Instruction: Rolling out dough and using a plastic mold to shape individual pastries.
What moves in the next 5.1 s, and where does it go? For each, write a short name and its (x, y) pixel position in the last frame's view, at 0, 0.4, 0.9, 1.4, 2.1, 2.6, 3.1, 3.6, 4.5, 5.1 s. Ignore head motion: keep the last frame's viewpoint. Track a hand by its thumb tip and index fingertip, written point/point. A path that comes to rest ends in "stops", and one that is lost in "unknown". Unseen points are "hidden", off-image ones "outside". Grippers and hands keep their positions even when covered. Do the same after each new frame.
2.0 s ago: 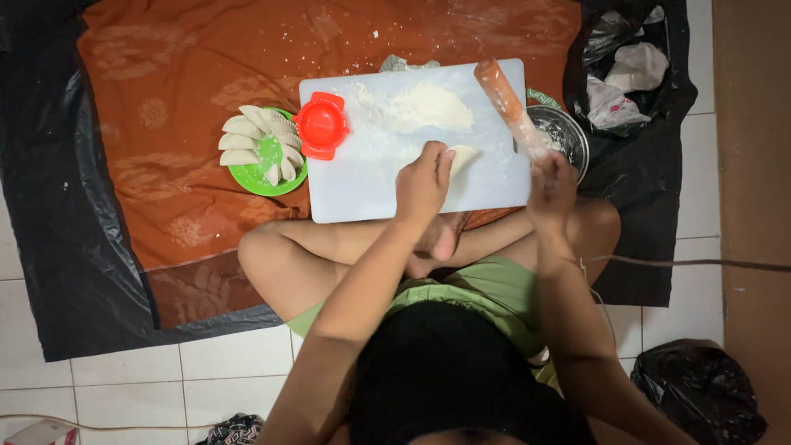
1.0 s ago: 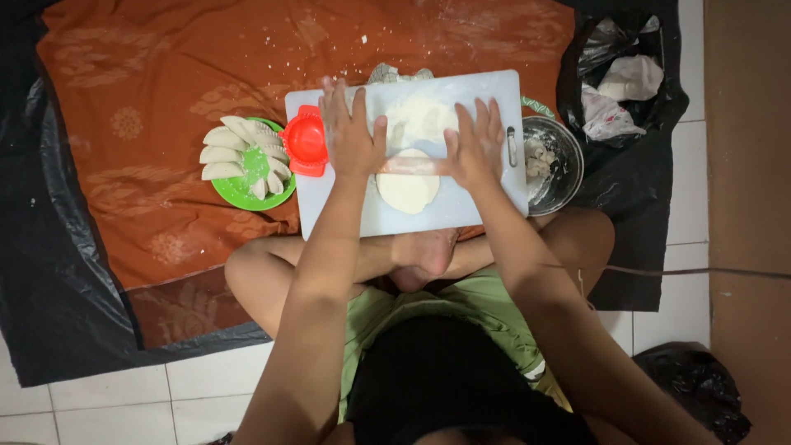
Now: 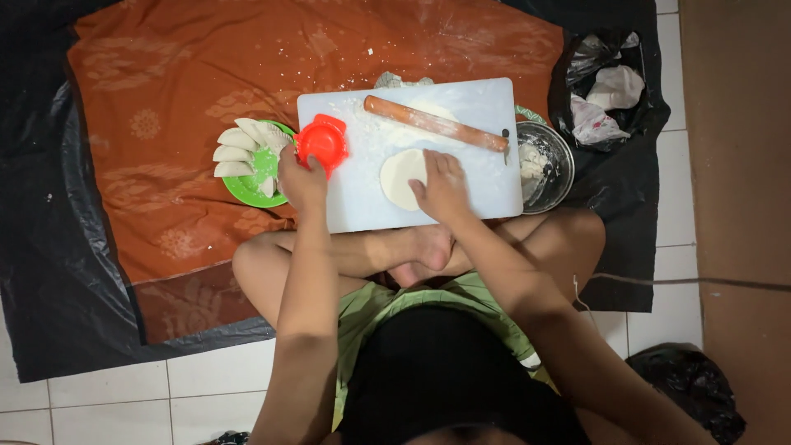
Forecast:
red plastic pastry mold: (321, 145) (323, 182) (438, 175) (440, 169) (438, 175) (435, 178) (434, 187) (439, 184) (436, 191) (434, 184)
dough wrapper pastry: (407, 179) (407, 178) (514, 175) (431, 208) (435, 175) (439, 173) (440, 193) (438, 193) (437, 204) (431, 198)
left hand: (313, 158)/(295, 148) (308, 187)/(298, 183) (424, 183)/(416, 166) (420, 189)/(426, 187) (414, 185)/(409, 179) (414, 186)/(409, 179) (431, 192)/(415, 175) (429, 186)/(418, 170) (428, 189)/(420, 172) (430, 181)/(420, 171)
right hand: (412, 182)/(426, 153) (415, 168)/(422, 160) (526, 172)/(532, 155) (453, 200)/(459, 181) (458, 175)/(467, 164) (454, 165)/(457, 145) (441, 175)/(432, 156) (448, 191)/(455, 163) (441, 185)/(449, 159) (437, 198)/(446, 152)

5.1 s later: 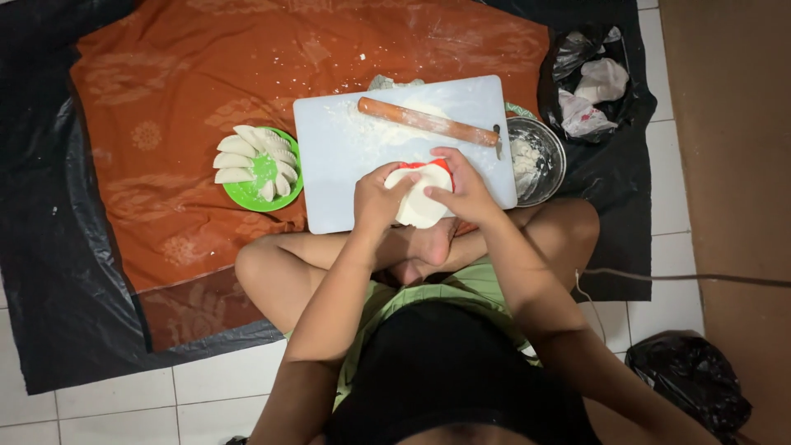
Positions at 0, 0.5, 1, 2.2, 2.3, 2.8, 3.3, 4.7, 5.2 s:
dough wrapper pastry: (419, 195) (427, 187) (421, 185) (413, 182) (416, 187) (419, 195) (418, 197) (421, 174) (420, 188)
left hand: (417, 178)/(407, 170) (413, 180)/(407, 170) (409, 176)/(403, 164) (404, 173)/(394, 161) (410, 174)/(398, 160) (419, 183)/(412, 178) (414, 183)/(408, 182) (417, 182)/(401, 167) (400, 195)/(405, 178)
right hand: (425, 195)/(432, 151) (431, 176)/(437, 149) (430, 170)/(438, 143) (419, 176)/(424, 153) (418, 178)/(423, 158) (423, 182)/(428, 176) (429, 190)/(430, 168) (435, 188)/(455, 138) (440, 183)/(443, 145)

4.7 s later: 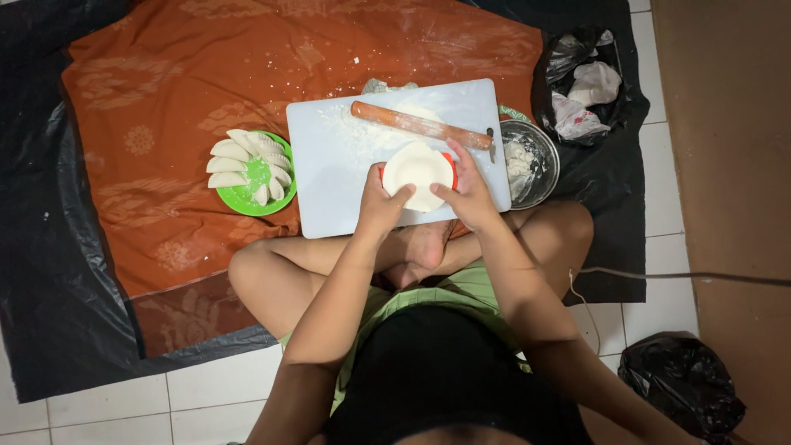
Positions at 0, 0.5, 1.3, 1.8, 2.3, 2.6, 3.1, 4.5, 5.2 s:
red plastic pastry mold: (420, 174) (416, 191) (454, 196) (457, 180) (416, 162) (405, 159) (406, 137) (408, 155) (386, 157)
dough wrapper pastry: (418, 176) (417, 190) (455, 189) (458, 171) hidden hidden hidden (386, 153) (296, 167)
strip of dough trimmings: hidden hidden hidden hidden (417, 145) (429, 144) (445, 156) hidden (422, 160)
left hand: (414, 184)/(397, 169) (397, 197)/(402, 180) (468, 205)/(451, 192) (467, 184)/(453, 177) (421, 170)/(416, 156) (408, 166)/(398, 147) (406, 134)/(391, 127) (359, 162)/(331, 141) (258, 168)/(244, 167)
right hand: (431, 189)/(451, 140) (437, 185)/(440, 147) (522, 160)/(469, 177) (521, 140)/(475, 167) (420, 155)/(422, 131) (433, 150)/(439, 135) (421, 171)/(432, 142) (433, 163)/(434, 159) (413, 175)/(415, 171)

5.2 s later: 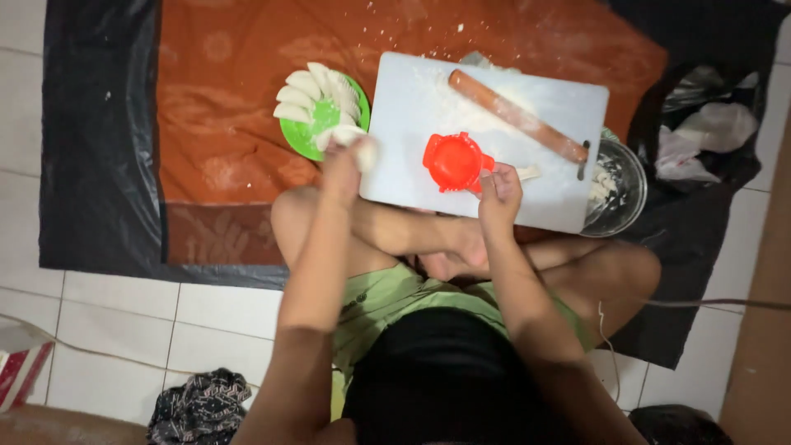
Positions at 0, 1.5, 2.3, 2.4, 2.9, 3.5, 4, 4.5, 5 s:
red plastic pastry mold: (457, 162) (420, 188) (418, 189) (417, 190) (425, 190) (375, 111) (406, 112) stops
dough wrapper pastry: (360, 151) (291, 168) (289, 165) (290, 168) (302, 160) stops
strip of dough trimmings: (526, 173) (526, 173) (526, 173) (526, 173) (526, 173) (488, 177) (499, 178) (494, 186) (496, 185)
left hand: (325, 144)/(310, 140) (281, 171)/(276, 179) (292, 173)/(286, 166) (291, 176)/(287, 169) (413, 195)/(401, 161) (360, 115)/(343, 108) (493, 202)/(483, 166) (498, 196)/(496, 170) (497, 194)/(497, 170)
right hand: (478, 186)/(480, 183) (453, 193)/(454, 189) (451, 195)/(452, 191) (451, 196)/(451, 192) (452, 197)/(452, 191) (479, 184)/(477, 173) (563, 182)/(565, 168) (557, 183)/(556, 172) (585, 180)/(586, 173)

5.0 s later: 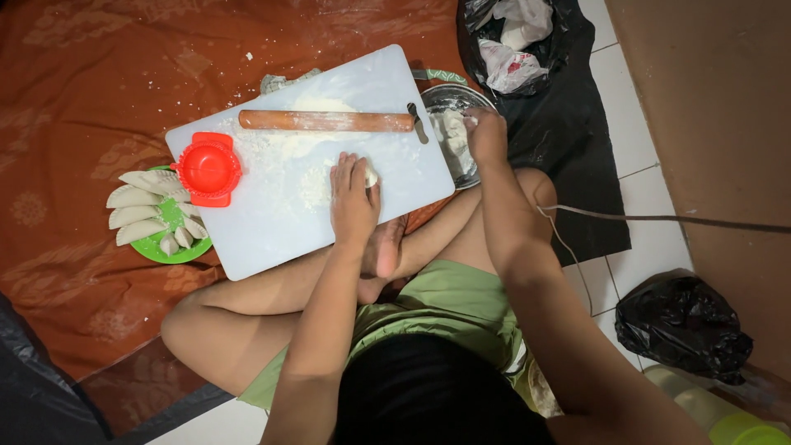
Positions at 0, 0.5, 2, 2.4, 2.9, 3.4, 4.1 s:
right hand: (465, 120)/(465, 113) (454, 129)/(463, 121) (451, 145)/(455, 135) (455, 140)/(456, 134) (448, 135)/(446, 139) (450, 137)/(446, 129) (451, 132)/(451, 133)

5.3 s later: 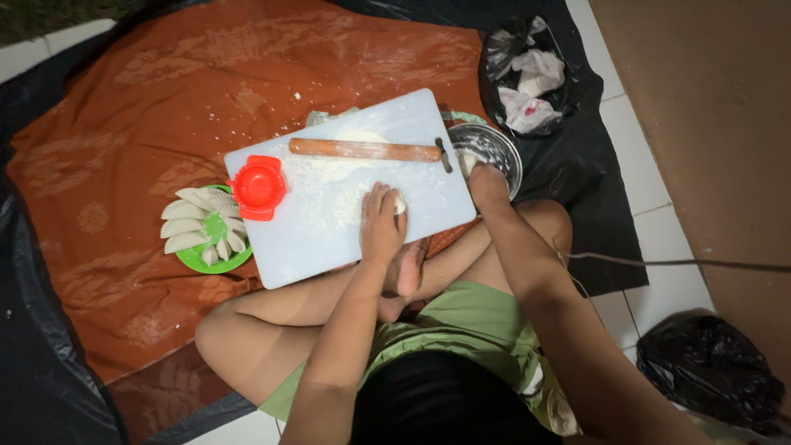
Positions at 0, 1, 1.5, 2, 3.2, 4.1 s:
strip of dough trimmings: (398, 205) (357, 190) (357, 195) (358, 192) (358, 197) (338, 224)
small lump of dough: hidden (484, 173) (492, 169) (484, 174) (500, 178) (384, 235)
left hand: (404, 211)/(396, 192) (353, 190)/(354, 180) (352, 196)/(352, 185) (352, 192)/(352, 182) (352, 198)/(353, 186) (308, 194)/(338, 217)
right hand: (478, 172)/(481, 175) (480, 163)/(479, 172) (490, 157)/(489, 166) (482, 162)/(481, 171) (505, 144)/(501, 166) (368, 228)/(356, 216)

